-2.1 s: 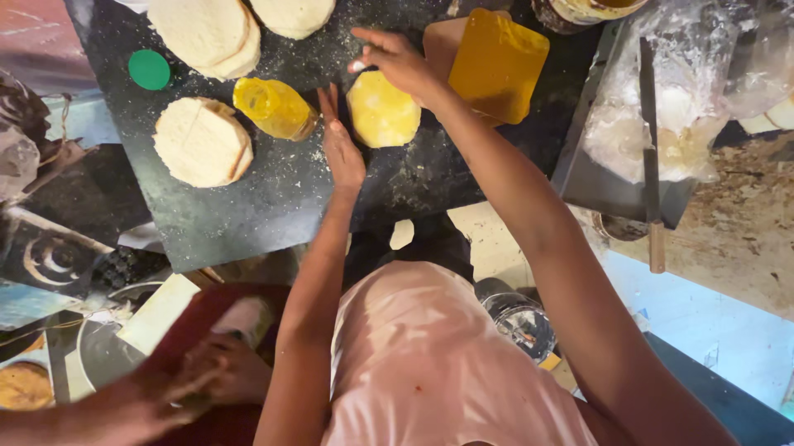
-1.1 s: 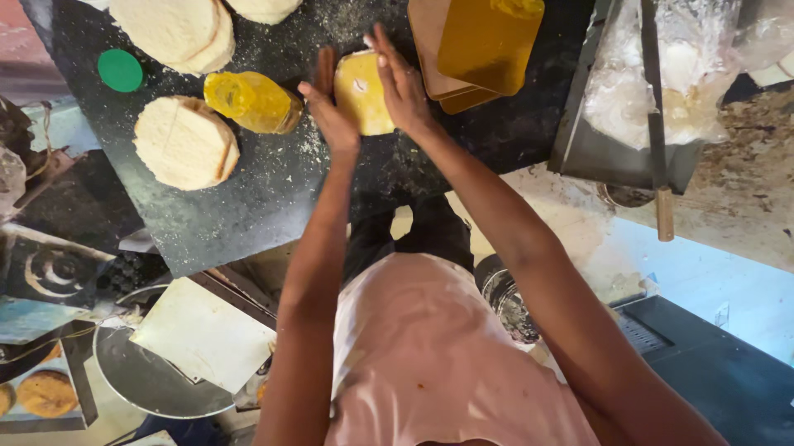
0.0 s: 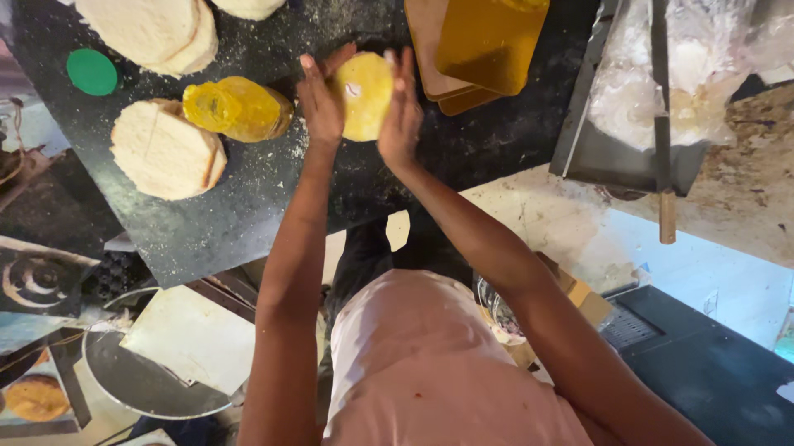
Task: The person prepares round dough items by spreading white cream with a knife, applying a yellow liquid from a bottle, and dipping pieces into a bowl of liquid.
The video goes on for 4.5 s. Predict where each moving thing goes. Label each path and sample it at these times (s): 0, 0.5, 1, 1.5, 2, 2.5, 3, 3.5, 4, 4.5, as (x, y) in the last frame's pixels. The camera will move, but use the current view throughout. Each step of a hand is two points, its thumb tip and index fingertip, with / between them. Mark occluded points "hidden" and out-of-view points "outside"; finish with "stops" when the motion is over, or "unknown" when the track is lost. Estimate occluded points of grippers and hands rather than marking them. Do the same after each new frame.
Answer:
round yellow soaked cake layer: (363, 95) (368, 105) (360, 109) (357, 117) (349, 105) (353, 109) (347, 97) (342, 100) (340, 100) (355, 91)
left hand: (301, 55)/(347, 48) (297, 98)/(328, 69) (283, 75)/(330, 55) (302, 63)/(358, 72) (281, 83)/(319, 57) (302, 148)/(287, 109) (369, 120)/(331, 83) (393, 138)/(351, 93) (381, 151)/(339, 111) (372, 147)/(366, 118)
right hand: (403, 84)/(410, 49) (418, 67)/(407, 31) (401, 75)/(390, 41) (393, 112)/(402, 79) (395, 91)/(403, 57) (396, 63)/(392, 29) (372, 72)/(364, 30) (482, 35)/outside (378, 148)/(363, 105) (418, 88)/(426, 78)

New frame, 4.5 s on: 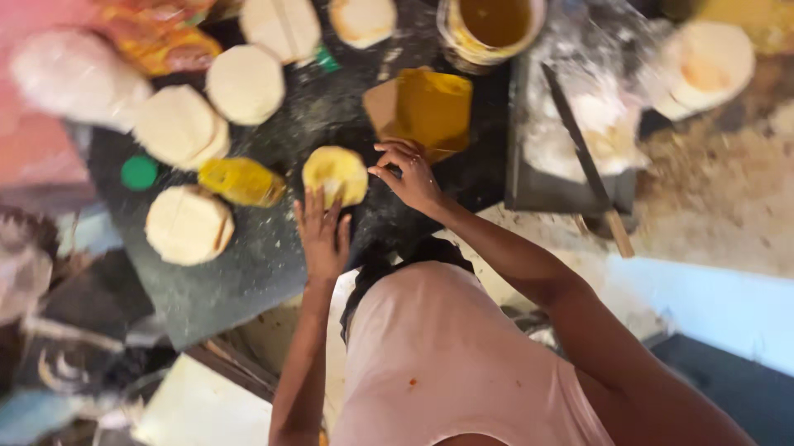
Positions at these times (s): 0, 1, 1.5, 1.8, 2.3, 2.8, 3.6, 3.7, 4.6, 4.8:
long knife with wooden handle: (588, 161) (620, 180) (740, 207) (722, 203) (691, 200) (645, 204) (426, 206) (418, 219) (405, 221) (420, 213)
left hand: (348, 217)/(339, 195) (514, 179)/(513, 159) (593, 162)/(567, 124) (588, 161)/(578, 122) (577, 165)/(570, 122) (527, 182)/(520, 156) (291, 220)/(307, 193) (291, 217)/(308, 190) (320, 209)/(306, 186) (319, 210)/(302, 189)
right hand: (376, 168)/(381, 161) (608, 179)/(607, 152) (713, 205)/(710, 182) (706, 202)/(698, 180) (689, 209)/(678, 190) (647, 235)/(648, 210) (446, 227)/(423, 212) (441, 243)/(420, 224) (424, 241)/(407, 223) (432, 233)/(411, 217)

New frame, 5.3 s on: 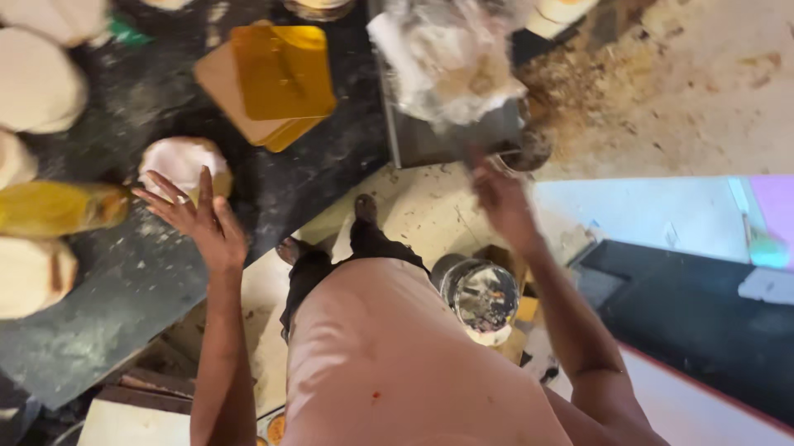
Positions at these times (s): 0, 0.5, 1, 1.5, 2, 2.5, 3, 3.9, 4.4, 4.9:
long knife with wooden handle: (474, 155) (611, 121) (455, 134) (322, 195) (300, 205) (286, 216) (301, 215) (332, 155) (348, 138) (351, 141)
bottle of yellow syrup: (52, 207) (52, 207) (52, 207) (52, 207) (52, 207) (52, 207) (52, 207) (107, 234) (100, 233) (89, 233)
left hand: (219, 198)/(207, 167) (476, 143)/(482, 95) (262, 219)/(214, 213) (159, 260)/(177, 222) (137, 261)/(164, 217) (135, 253)/(163, 212) (142, 240)/(65, 277) (134, 256)/(66, 222) (129, 255)/(68, 211) (122, 250)/(64, 207)
right hand: (479, 180)/(470, 172) (595, 113)/(579, 89) (498, 163)/(481, 142) (342, 204)/(308, 198) (334, 217)/(306, 209) (318, 229)/(292, 215) (316, 224)/(291, 214) (369, 186)/(351, 169) (378, 172)/(365, 151) (381, 174)/(367, 154)

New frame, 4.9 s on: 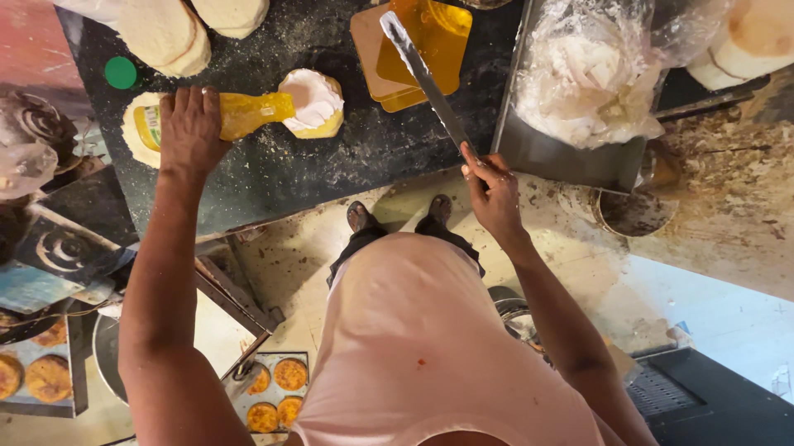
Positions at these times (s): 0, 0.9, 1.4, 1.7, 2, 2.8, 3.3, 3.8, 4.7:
long knife with wooden handle: (453, 128) (426, 147) (402, 171) (392, 171) (380, 163) (374, 191) (384, 175) (369, 181) (287, 154)
bottle of yellow syrup: (215, 116) (192, 97) (160, 85) (114, 87) stops
left hand: (231, 141)/(208, 87) (241, 115)/(192, 86) (234, 88)/(165, 82) (242, 132)/(163, 123) (234, 162)/(192, 146) (235, 175)/(203, 155) (239, 179)/(209, 158) (270, 172)/(271, 158) (258, 229)/(267, 236)
right hand: (466, 169)/(462, 145) (443, 178)/(435, 156) (409, 188)/(388, 170) (402, 197)/(381, 177) (392, 178)/(373, 155) (387, 216)/(371, 191) (392, 201)/(372, 181) (383, 218)/(388, 185) (252, 8)/(246, 0)

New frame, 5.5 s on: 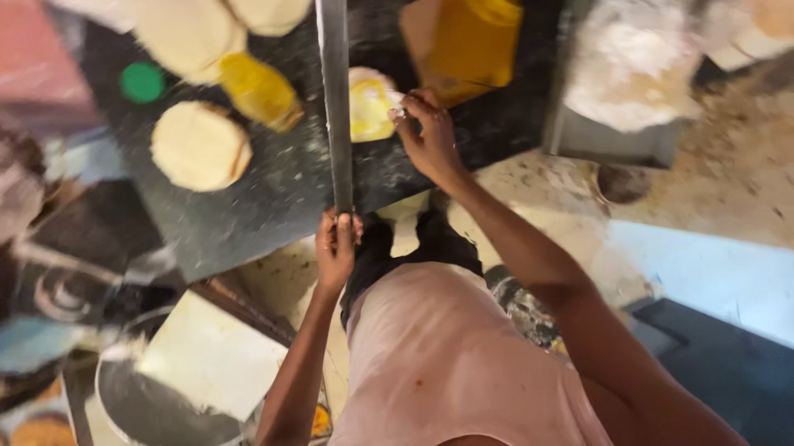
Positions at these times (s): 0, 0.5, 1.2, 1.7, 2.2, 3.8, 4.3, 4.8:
long knife with wooden handle: (339, 130) (622, 73) (581, 49) stops
left hand: (344, 214)/(352, 213) (399, 163)/(377, 138) (283, 137)/(257, 120) (308, 123)/(283, 84) (298, 115)/(264, 84) (344, 154)/(292, 107) (309, 77)/(309, 42) (440, 138)/(430, 88)
right hand: (392, 113)/(395, 104) (623, 48)/(639, 27) (344, 78)/(332, 61) (334, 106)/(336, 94) (347, 88)/(362, 84) unknown

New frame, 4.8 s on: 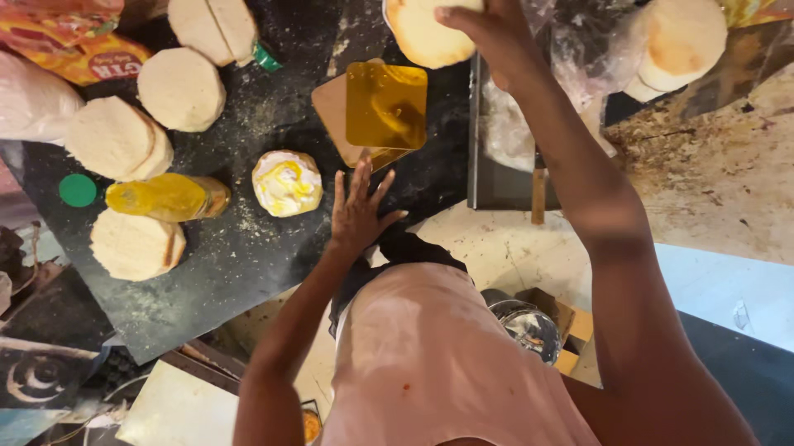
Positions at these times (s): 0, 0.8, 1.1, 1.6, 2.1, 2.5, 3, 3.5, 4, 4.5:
round pale cake layer with browned edge: hidden (385, 86) (415, 14) outside outside outside outside outside outside outside
left hand: (404, 214)/(390, 169) (328, 68)/(366, 45) (355, 5)/(364, 6) outside outside outside outside outside outside outside

